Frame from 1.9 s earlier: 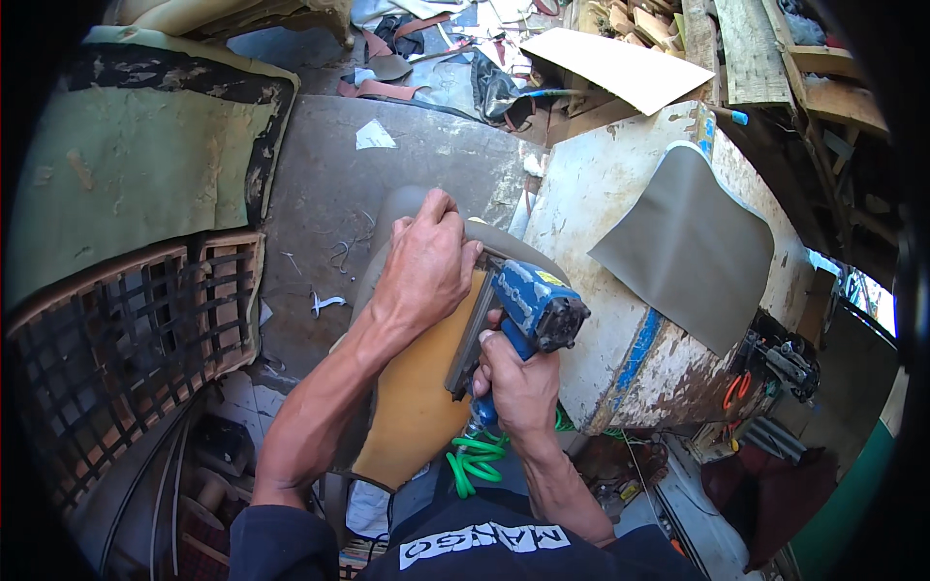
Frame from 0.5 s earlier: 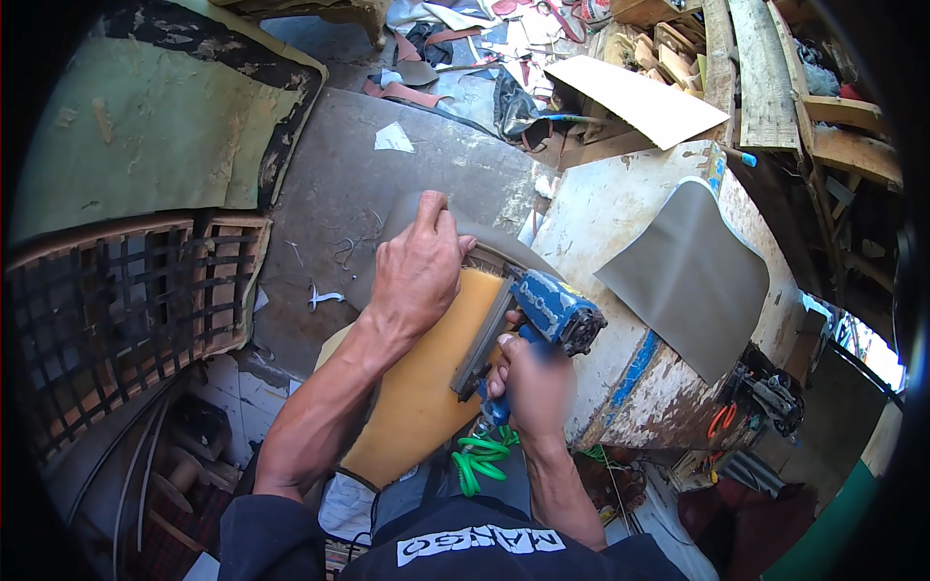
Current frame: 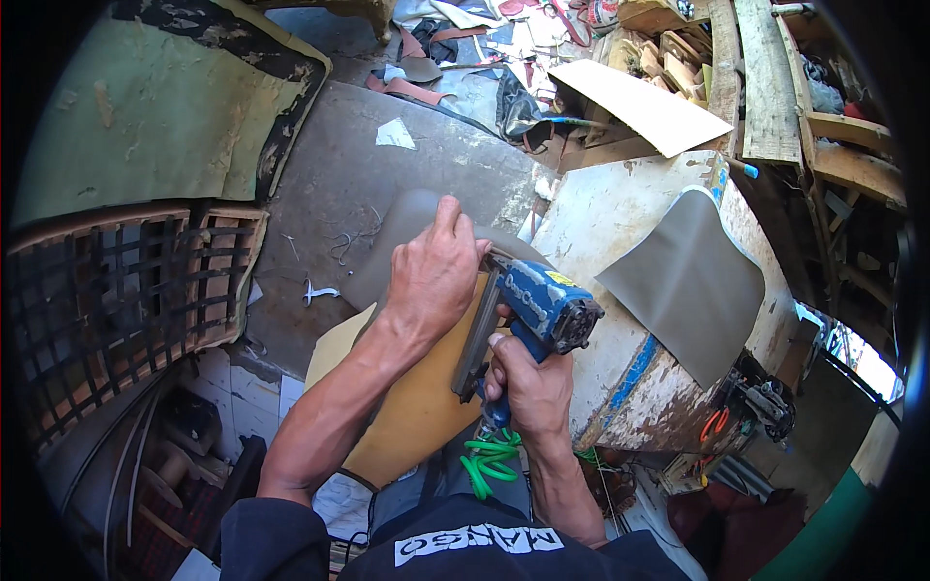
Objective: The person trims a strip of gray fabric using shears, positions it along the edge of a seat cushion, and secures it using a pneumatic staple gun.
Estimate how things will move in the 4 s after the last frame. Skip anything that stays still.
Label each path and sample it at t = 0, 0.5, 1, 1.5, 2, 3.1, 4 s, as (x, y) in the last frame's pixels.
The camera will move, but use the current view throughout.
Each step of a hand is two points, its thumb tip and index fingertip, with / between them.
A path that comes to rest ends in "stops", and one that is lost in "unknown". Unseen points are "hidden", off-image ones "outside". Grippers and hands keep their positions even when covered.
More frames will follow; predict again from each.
blue pneumatic staple gun: (532, 312) (523, 306) (520, 307) (525, 299) (531, 300) (517, 303) (503, 337)
gray and yellow upholstered seat: (418, 349) (406, 344) (396, 351) (396, 355) (390, 354) (399, 357) (398, 354)
gray fabric piping strip: (491, 254) (487, 248) (471, 249) (467, 250) (456, 263) (452, 269) (438, 295)
left hand: (486, 243)/(459, 239) (479, 243)/(454, 240) (458, 253)/(440, 256) (461, 253)/(443, 260) (447, 278)/(428, 286) (448, 282)/(431, 290) (428, 314)/(414, 325)
right hand: (496, 337)/(500, 313) (489, 329)/(492, 313) (487, 338)/(491, 315) (495, 335)/(496, 311) (510, 336)/(504, 313) (502, 340)/(511, 332) (497, 373)/(494, 333)

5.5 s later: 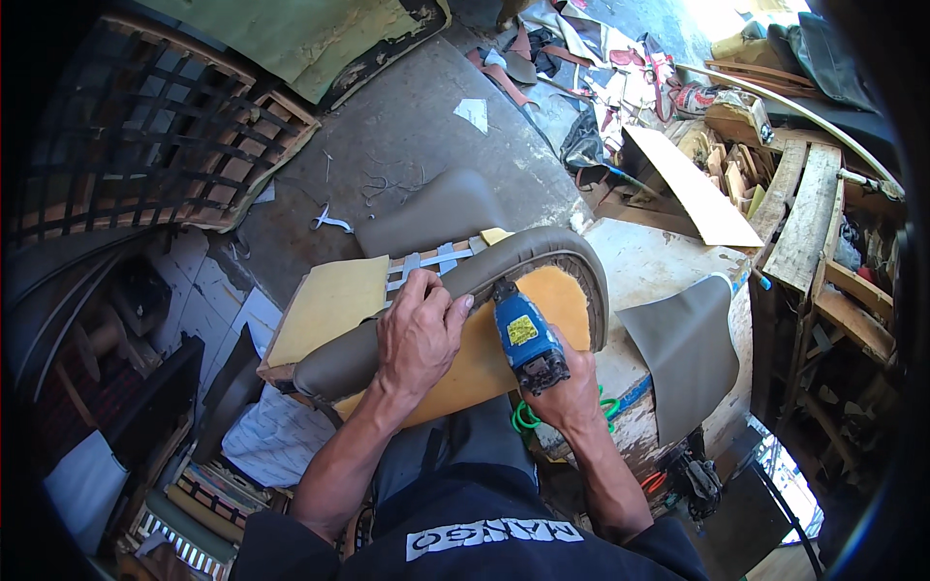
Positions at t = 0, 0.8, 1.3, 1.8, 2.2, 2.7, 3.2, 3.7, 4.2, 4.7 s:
blue pneumatic staple gun: (527, 340) (500, 363) (495, 365) (493, 368) (484, 374) (476, 371) (467, 391) (459, 386) (459, 389) (432, 408)
gray and yellow upholstered seat: (448, 305) (441, 308) (441, 306) (444, 306) (450, 312) (442, 316) (437, 315) (439, 311) (433, 320) (435, 320)
gray fabric piping strip: (485, 288) (463, 310) (462, 309) (464, 309) (443, 329) (429, 337) (429, 336) (429, 334) (416, 347) (416, 348)
left hand: (465, 301)/(444, 309) (446, 331)/(425, 334) (448, 331)/(428, 335) (449, 330)/(430, 335) (414, 359)/(400, 356) (393, 371)/(391, 368) (387, 379)/(417, 349) (387, 374)/(416, 347) (364, 381)/(384, 360) (369, 388)/(387, 368)
right hand: (522, 365)/(530, 327) (499, 389)/(506, 349) (497, 394)/(504, 348) (495, 397)/(507, 354) (487, 407)/(499, 359) (471, 401)/(491, 359) (468, 418)/(478, 374) (462, 416)/(472, 371) (457, 411)/(469, 370) (428, 429)/(442, 389)

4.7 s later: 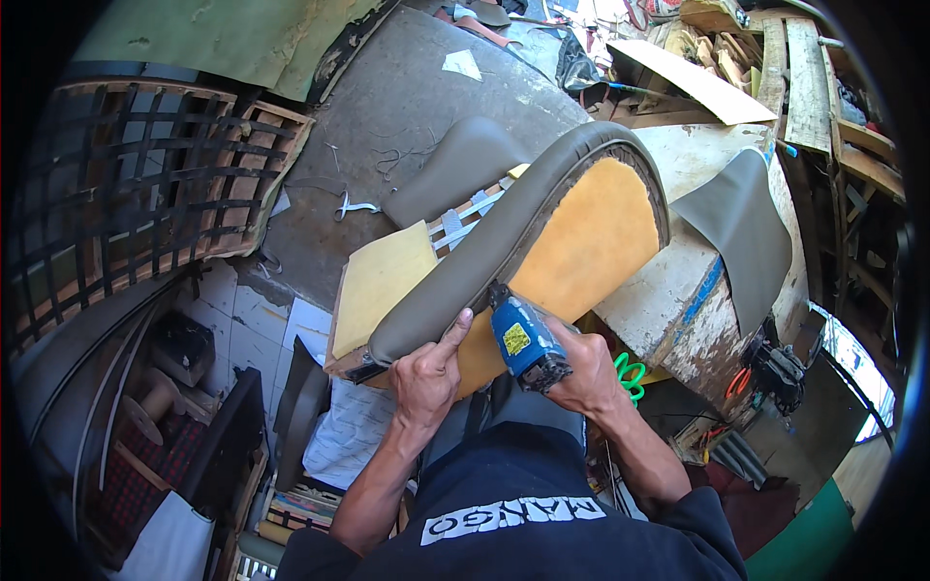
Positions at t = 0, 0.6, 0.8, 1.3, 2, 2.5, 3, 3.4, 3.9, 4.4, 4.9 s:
blue pneumatic staple gun: (526, 340) (524, 338) (522, 351) (505, 365) (505, 364) (484, 385) (475, 386) (462, 396) (455, 395) (463, 395) (457, 400)
gray and yellow upholstered seat: (503, 247) (497, 252) (494, 253) (495, 251) (490, 255) (491, 257) (487, 258) (481, 260) (472, 262) (461, 266) (448, 277)
gray fabric piping strip: (491, 282) (481, 290) (476, 294) (476, 298) (468, 308) (464, 311) (463, 311) (458, 313) (450, 319) stops
left hand: (452, 340)/(467, 311) (426, 356)/(436, 329) (428, 358)/(439, 333) (424, 357)/(431, 336) (397, 362)/(383, 359) (401, 364)/(384, 356) (401, 362)/(385, 355) (402, 359)/(387, 352) (404, 357)/(391, 350) (406, 361)/(402, 369) (411, 359)/(412, 366)
right hand: (527, 364)/(531, 316) (525, 362)/(527, 315) (517, 375)/(520, 326) (503, 386)/(506, 339) (500, 388)/(504, 349) (468, 410)/(480, 371) (460, 408)/(474, 369) (451, 420)/(461, 381) (442, 421)/(451, 382) (466, 416)/(459, 379) (465, 424)/(459, 381)

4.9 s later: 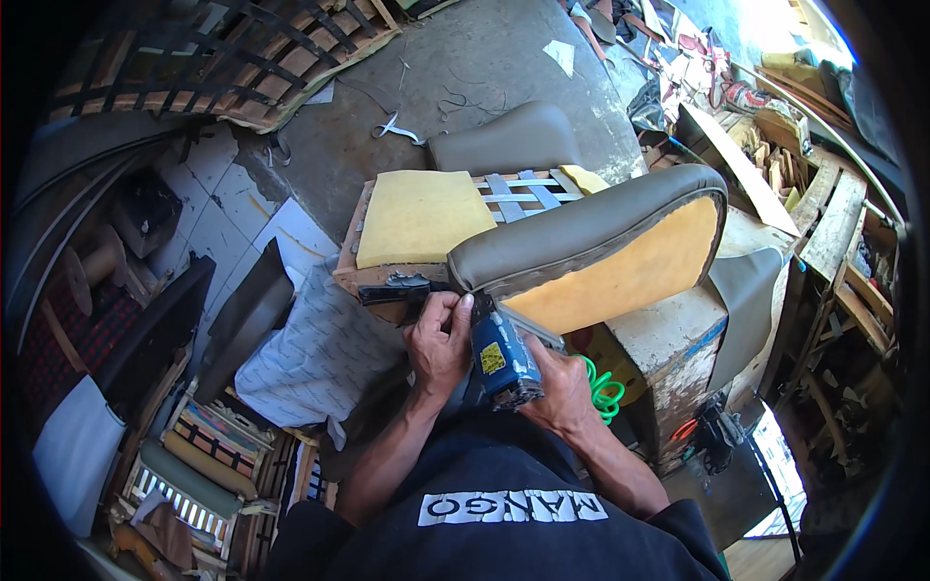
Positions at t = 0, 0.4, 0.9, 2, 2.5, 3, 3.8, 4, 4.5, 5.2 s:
blue pneumatic staple gun: (504, 357) (518, 345) (537, 334) (541, 336) (540, 339) (538, 325) (529, 352) (530, 348) (527, 368) (524, 362)
gray and yellow upholstered seat: (541, 232) (530, 239) (517, 244) (517, 241) (517, 239) (514, 239) (523, 246) stops
gray fabric piping strip: (516, 275) (508, 275) (503, 277) (507, 275) (507, 273) (503, 267) (504, 267) (505, 266) (504, 262) (500, 253)
left hand: (466, 299)/(460, 307) (468, 303)/(465, 307) (480, 306)/(475, 308) (483, 301)/(482, 305) (486, 302)/(485, 306) (483, 313)/(479, 312) (487, 344)/(483, 349) (486, 348)/(482, 352) (480, 349)/(472, 353) (471, 361)/(464, 358)
right hand: (502, 385)/(516, 338) (516, 376)/(532, 331) (549, 368)/(542, 311) (563, 373)/(543, 312) (563, 367)/(549, 315) (561, 359)/(541, 301) (557, 376)/(527, 321) (558, 371)/(537, 328) (557, 393)/(532, 344) (547, 390)/(528, 344)

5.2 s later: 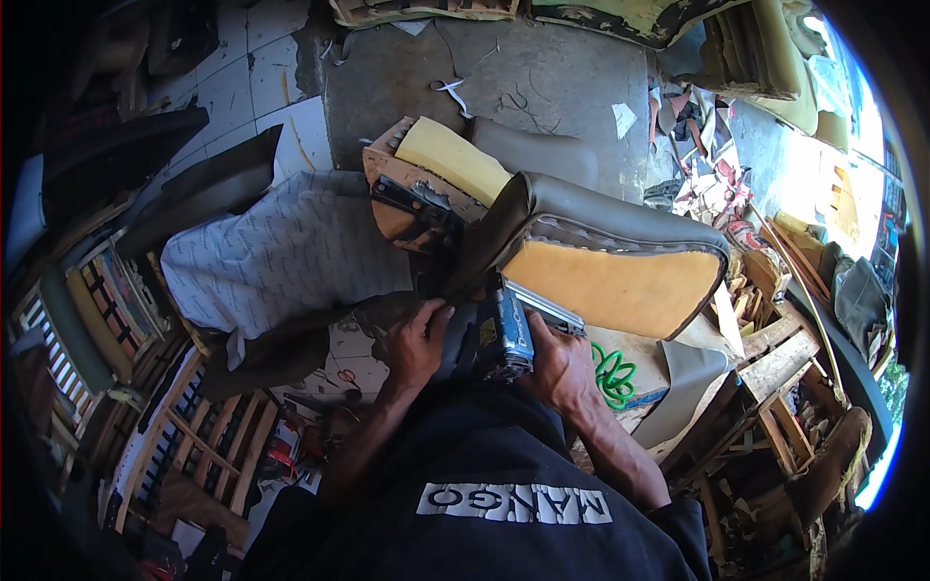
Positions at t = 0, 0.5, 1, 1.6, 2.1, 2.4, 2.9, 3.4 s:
blue pneumatic staple gun: (509, 331) (503, 334) (490, 340) (472, 351) (477, 342) (509, 356) (511, 349) (522, 334)
gray and yellow upholstered seat: (545, 232) (546, 227) (548, 233) (548, 234) (550, 235) (567, 240) (585, 244) (590, 238)
gray fabric piping strip: (527, 222) (528, 216) (527, 214) (527, 209) (527, 204) (545, 208) (565, 230) (567, 223)
left hand: (447, 313)/(440, 307) (445, 300)/(440, 295) (442, 300)/(438, 294) (434, 291)/(446, 267) (427, 288)/(443, 266) (442, 266)/(448, 236) (497, 209)/(513, 177) (489, 209)/(510, 178)
right hand: (518, 369)/(523, 313) (505, 372)/(516, 314) (490, 375)/(504, 325) (480, 388)/(486, 329) (482, 371)/(491, 328) (513, 385)/(522, 351) (504, 374)/(522, 345) (511, 360)/(536, 316)

